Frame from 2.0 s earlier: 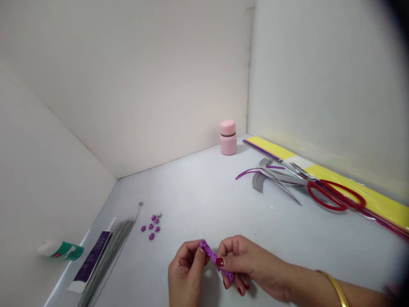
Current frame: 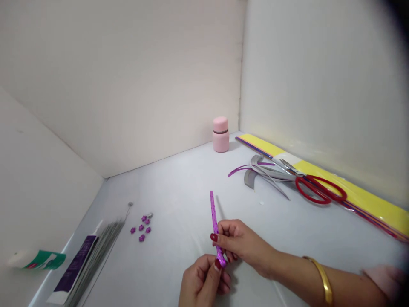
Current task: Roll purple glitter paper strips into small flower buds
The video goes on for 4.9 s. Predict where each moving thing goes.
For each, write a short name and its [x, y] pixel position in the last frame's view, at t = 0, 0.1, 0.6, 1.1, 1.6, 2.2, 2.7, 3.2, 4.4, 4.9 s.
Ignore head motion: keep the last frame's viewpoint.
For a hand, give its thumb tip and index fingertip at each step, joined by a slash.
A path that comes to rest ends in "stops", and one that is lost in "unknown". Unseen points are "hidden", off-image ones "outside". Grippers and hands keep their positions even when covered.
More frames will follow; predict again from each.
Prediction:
purple glitter paper strip: [217, 238] [216, 232] [213, 231] [215, 230] [215, 232] [216, 232] [213, 230] [213, 228] [212, 219] [211, 221]
left hand: [222, 259]/[228, 271] [222, 258]/[228, 271] [216, 253]/[220, 261] [216, 254]/[221, 268] [216, 253]/[223, 268] [216, 251]/[220, 267] [214, 253]/[214, 263] [209, 253]/[213, 263] [209, 237]/[212, 246] [208, 240]/[211, 248]
right hand: [210, 235]/[221, 245] [210, 233]/[221, 244] [210, 239]/[220, 248] [211, 235]/[222, 246] [209, 240]/[218, 251] [210, 240]/[219, 252] [209, 237]/[220, 247] [207, 235]/[218, 246] [209, 225]/[217, 238] [210, 229]/[217, 240]

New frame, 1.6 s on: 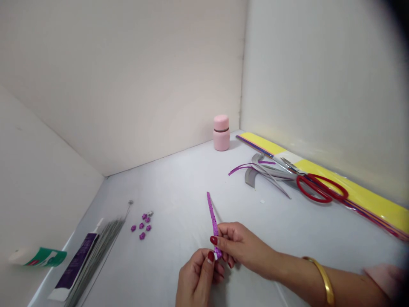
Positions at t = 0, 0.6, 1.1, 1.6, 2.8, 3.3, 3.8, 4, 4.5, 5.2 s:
purple glitter paper strip: [215, 231] [216, 231] [214, 228] [213, 226] [212, 217] [211, 219] [213, 217] [216, 212] [210, 221] [202, 221]
left hand: [216, 252]/[224, 266] [217, 249]/[220, 265] [214, 252]/[214, 261] [209, 251]/[214, 261] [210, 236]/[212, 244] [209, 238]/[211, 246] [208, 235]/[208, 245] [208, 235]/[209, 244] [215, 240]/[215, 249] [215, 237]/[214, 246]
right hand: [209, 238]/[218, 250] [211, 239]/[219, 250] [209, 236]/[220, 246] [208, 234]/[219, 244] [209, 223]/[217, 236] [210, 228]/[217, 239] [210, 226]/[216, 240] [210, 224]/[215, 239] [209, 225]/[217, 236] [211, 226]/[209, 226]

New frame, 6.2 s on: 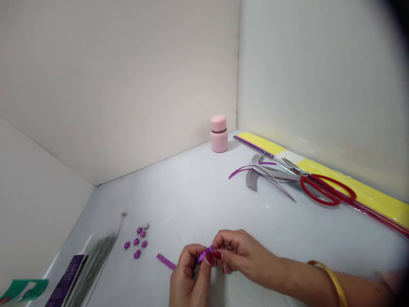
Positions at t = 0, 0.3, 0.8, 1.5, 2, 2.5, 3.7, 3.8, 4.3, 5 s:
purple glitter paper strip: [202, 257] [203, 257] [211, 252] [212, 255] [213, 255] [206, 258] [214, 258] [217, 263] [205, 253] [201, 263]
left hand: [211, 254]/[209, 256] [212, 250]/[214, 258] [213, 254]/[215, 263] [213, 252]/[214, 262] [212, 252]/[213, 263] [216, 256]/[216, 260] [212, 252]/[212, 269] [213, 252]/[214, 270] [183, 264]/[173, 286] [224, 261]/[221, 255]
right hand: [213, 253]/[216, 257] [213, 250]/[218, 259] [213, 251]/[218, 258] [214, 257]/[221, 263] [219, 261]/[221, 268] [213, 259]/[220, 263] [213, 256]/[223, 271] [211, 259]/[223, 270] [221, 237]/[229, 250] [223, 253]/[227, 264]

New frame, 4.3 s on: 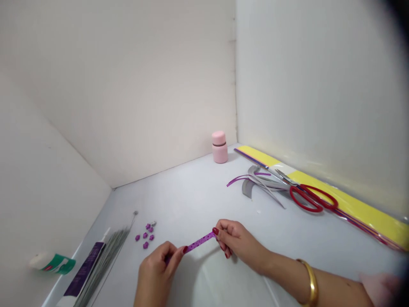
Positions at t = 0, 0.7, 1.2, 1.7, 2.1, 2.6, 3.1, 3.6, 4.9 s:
purple glitter paper strip: [201, 241] [197, 246] [188, 245] [189, 246] [188, 248] [188, 249] [190, 245] [190, 243] [198, 237]
left hand: [183, 249]/[175, 266] [214, 246]/[215, 246] [208, 243]/[211, 253] [209, 245]/[213, 255] [209, 245]/[212, 256] [209, 245]/[211, 258] [210, 245]/[212, 260] [203, 242]/[212, 260] [215, 252]/[213, 247]
right hand: [213, 228]/[221, 240] [213, 237]/[217, 249] [208, 252]/[216, 258] [208, 249]/[215, 260] [207, 253]/[217, 263] [208, 257]/[217, 267] [212, 263]/[220, 269] [209, 246]/[216, 262] [213, 235]/[218, 252]

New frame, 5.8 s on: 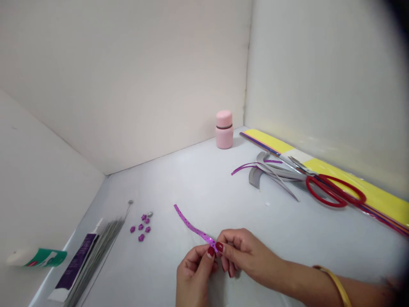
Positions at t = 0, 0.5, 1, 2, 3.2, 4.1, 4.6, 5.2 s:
purple glitter paper strip: [200, 233] [203, 229] [208, 227] [217, 228] [218, 230] [216, 232] [217, 230] [219, 236]
right hand: [213, 246]/[221, 260] [215, 245]/[221, 258] [214, 240]/[223, 251] [215, 248]/[222, 255] [215, 255]/[224, 259] [218, 255]/[227, 260] [218, 256]/[227, 265] [224, 244]/[212, 250]

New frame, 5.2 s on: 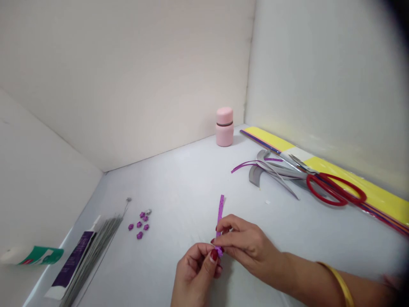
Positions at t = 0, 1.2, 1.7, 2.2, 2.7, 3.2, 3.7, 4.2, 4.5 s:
purple glitter paper strip: [219, 235] [210, 239] [214, 248] [218, 256] [219, 255] [218, 250] [214, 248] stops
left hand: [220, 251]/[219, 258] [213, 248]/[212, 249] [213, 247]/[212, 248] [208, 258]/[219, 252] [212, 253]/[217, 247] [215, 252]/[215, 241] [210, 244]/[213, 247] [212, 244]/[211, 248] [210, 243]/[210, 246]
right hand: [223, 243]/[212, 248] [213, 257]/[213, 259] [212, 252]/[217, 264] [217, 251]/[219, 263] [218, 244]/[219, 257] [215, 245]/[217, 257] [214, 249]/[218, 262] [211, 252]/[217, 255] [212, 251]/[217, 256]

